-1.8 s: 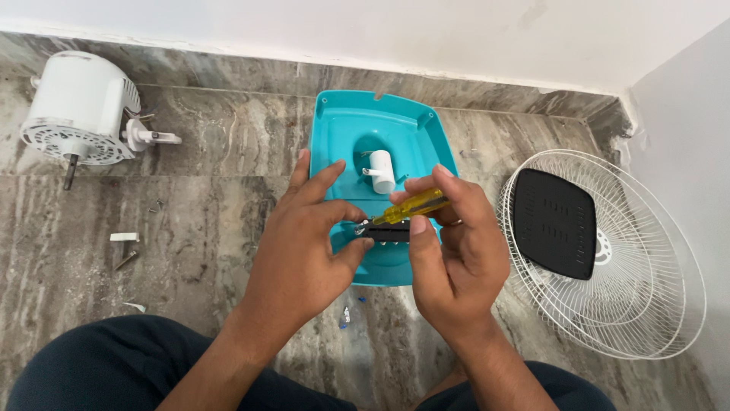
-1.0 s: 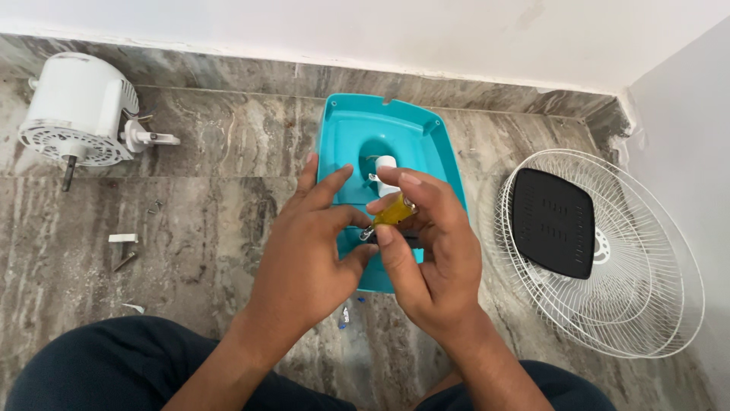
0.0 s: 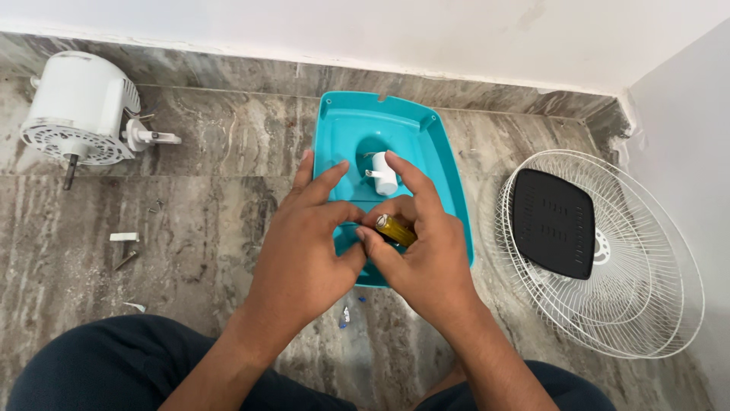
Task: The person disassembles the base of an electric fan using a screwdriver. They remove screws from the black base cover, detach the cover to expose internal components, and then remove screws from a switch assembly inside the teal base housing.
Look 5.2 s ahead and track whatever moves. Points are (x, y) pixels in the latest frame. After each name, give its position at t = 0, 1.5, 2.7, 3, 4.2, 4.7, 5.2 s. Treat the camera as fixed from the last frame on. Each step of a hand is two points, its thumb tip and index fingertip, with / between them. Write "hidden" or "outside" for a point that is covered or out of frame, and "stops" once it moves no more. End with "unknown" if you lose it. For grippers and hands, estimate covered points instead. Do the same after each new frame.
yellow screwdriver: (395, 229) (379, 227) (425, 213) (420, 209) (395, 208) (405, 207) (408, 217)
teal fan base housing: (390, 188) (392, 185) (383, 178) stops
right hand: (362, 234)/(391, 154) (365, 244)/(372, 162) (401, 214)/(407, 204) (393, 214)/(399, 198) (372, 221)/(403, 157) (386, 217)/(427, 150) (382, 219)/(396, 199)

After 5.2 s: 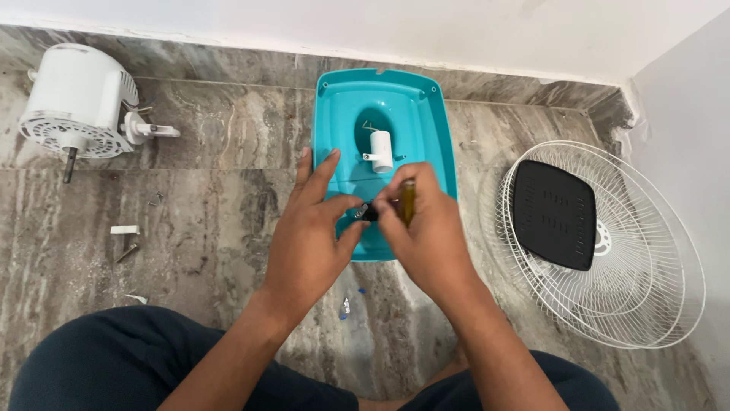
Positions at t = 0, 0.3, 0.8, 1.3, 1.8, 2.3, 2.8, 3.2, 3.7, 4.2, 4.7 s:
yellow screwdriver: (407, 203) (385, 205) (384, 201) (379, 201) (382, 204) (432, 185) (418, 198) (387, 219) (389, 241) (284, 242) (194, 185)
teal fan base housing: (383, 166) (384, 166) (383, 166) (382, 165) (385, 169) (381, 166) (369, 168) (360, 177) (357, 170) stops
black switch assembly: (372, 212) (375, 214) hidden hidden hidden (385, 211) (370, 210) (351, 215) stops
small metal screw: (364, 209) (364, 209) (364, 209) (364, 209) (364, 209) (364, 209) (346, 211) (344, 214) (341, 219) (229, 232) (113, 196)
left hand: (361, 226)/(360, 205) (357, 223)/(362, 206) (350, 227)/(360, 207) (352, 225)/(356, 208) (349, 227)/(359, 209) (360, 228)/(357, 211) (346, 224)/(341, 214) (327, 223)/(325, 223) (338, 219)/(329, 214) (229, 239)/(223, 236) (116, 198)/(111, 188)
right hand: (381, 206)/(395, 186) (356, 213)/(376, 190) (355, 215)/(378, 193) (361, 213)/(373, 188) (358, 220)/(375, 188) (404, 184)/(422, 171) (397, 198)/(410, 196) (371, 224)/(379, 219) (360, 213)/(357, 207) (242, 223)/(242, 228) (175, 185)/(182, 190)

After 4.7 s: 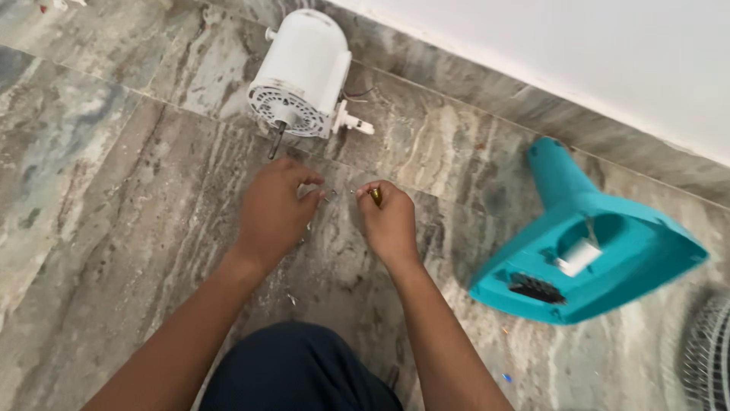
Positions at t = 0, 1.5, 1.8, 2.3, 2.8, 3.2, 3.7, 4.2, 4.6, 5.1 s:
yellow screwdriver: (376, 196) (650, 333) (658, 326) outside outside outside outside outside outside outside
teal fan base housing: (584, 253) (558, 245) (536, 228) (577, 230) (639, 286) (639, 283) (646, 287) (650, 291) (651, 292) (657, 298)
black switch assembly: (536, 288) (548, 292) (527, 277) (604, 294) (653, 346) (646, 338) (672, 346) (679, 354) (680, 356) (687, 363)
small metal screw: hidden hidden hidden (635, 301) (666, 351) (678, 351) (684, 352) (688, 360) (682, 357) (682, 362)
left hand: (321, 194)/(318, 181) (531, 303)/(565, 290) (516, 291)/(535, 275) (586, 310)/(611, 280) (641, 355)/(666, 340) (637, 347)/(656, 328) (666, 363)/(672, 350) (666, 366)/(671, 355) (665, 367)/(674, 357) (672, 375)/(684, 363)
right hand: (361, 191)/(362, 197) (633, 334)/(655, 320) (635, 331)/(659, 315) outside outside outside outside outside outside outside

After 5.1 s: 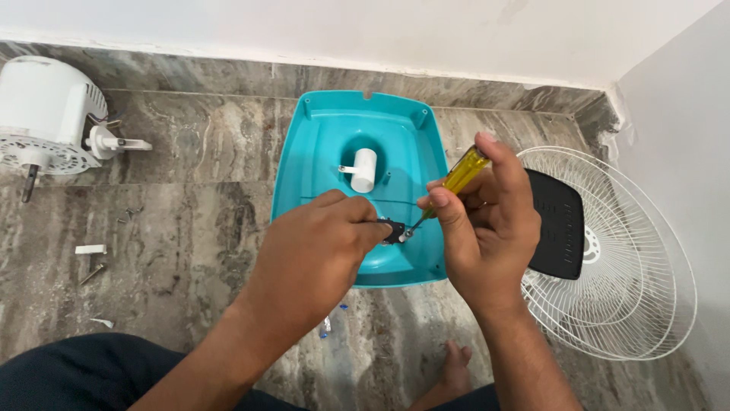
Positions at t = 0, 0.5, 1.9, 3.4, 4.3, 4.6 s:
yellow screwdriver: (454, 183) (457, 189) (454, 193) (456, 202) stops
right hand: (437, 188)/(482, 135) (447, 202)/(484, 152) (451, 200)/(477, 163) (449, 210)/(484, 168) (460, 212)/(486, 168) (444, 213)/(481, 177)

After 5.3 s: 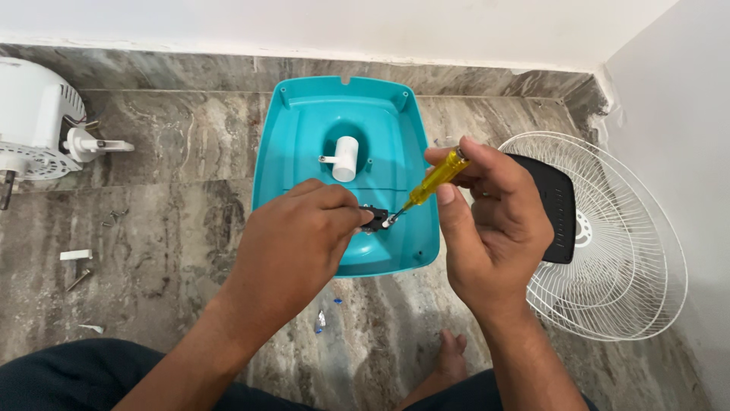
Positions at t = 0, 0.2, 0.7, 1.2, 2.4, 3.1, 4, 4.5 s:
right hand: (439, 191)/(464, 154) (425, 202)/(472, 157) (437, 199)/(468, 155) (446, 197)/(474, 150) (429, 197)/(469, 155) (436, 193)/(472, 144) (449, 196)/(474, 151) (446, 196)/(478, 143)

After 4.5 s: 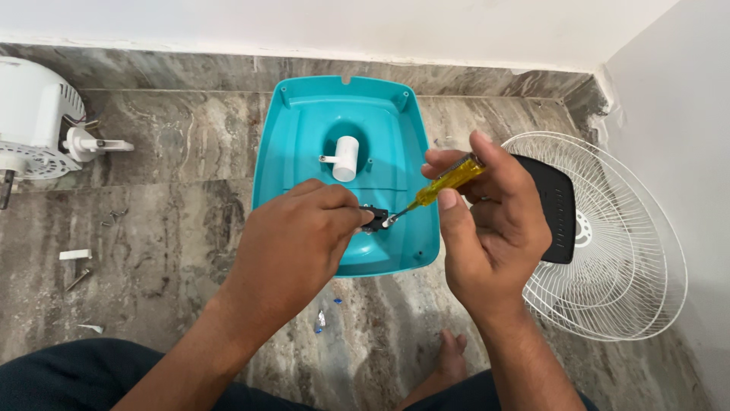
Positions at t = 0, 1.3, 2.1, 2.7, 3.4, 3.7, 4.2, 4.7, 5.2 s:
yellow screwdriver: (445, 184) (441, 182) (433, 203) (371, 217) (371, 226) (402, 232) (386, 235) (213, 243) (166, 204)
teal fan base housing: (344, 177) (349, 176) (350, 176) (325, 168) (341, 185) (341, 184) (336, 181) stops
black switch assembly: (374, 218) (377, 217) (378, 220) (353, 211) (349, 223) (353, 227) (329, 269) stops
small metal screw: (391, 219) (395, 216) (393, 218) hidden hidden (367, 222) (346, 221) (164, 232) (97, 214)
left hand: (358, 225)/(365, 221) (359, 223)/(368, 220) (355, 234)/(370, 225) (337, 225)/(352, 214) (328, 232)/(344, 222) (334, 237)/(345, 229) (332, 246)/(331, 225) (164, 230)/(165, 231) (96, 226)/(102, 219)
right hand: (446, 194)/(478, 140) (432, 192)/(466, 137) (401, 213)/(409, 192) (366, 220)/(368, 216) (368, 228)/(361, 221) (370, 225)/(372, 221) (358, 222)/(357, 220) (176, 230)/(174, 233) (140, 212)/(143, 213)

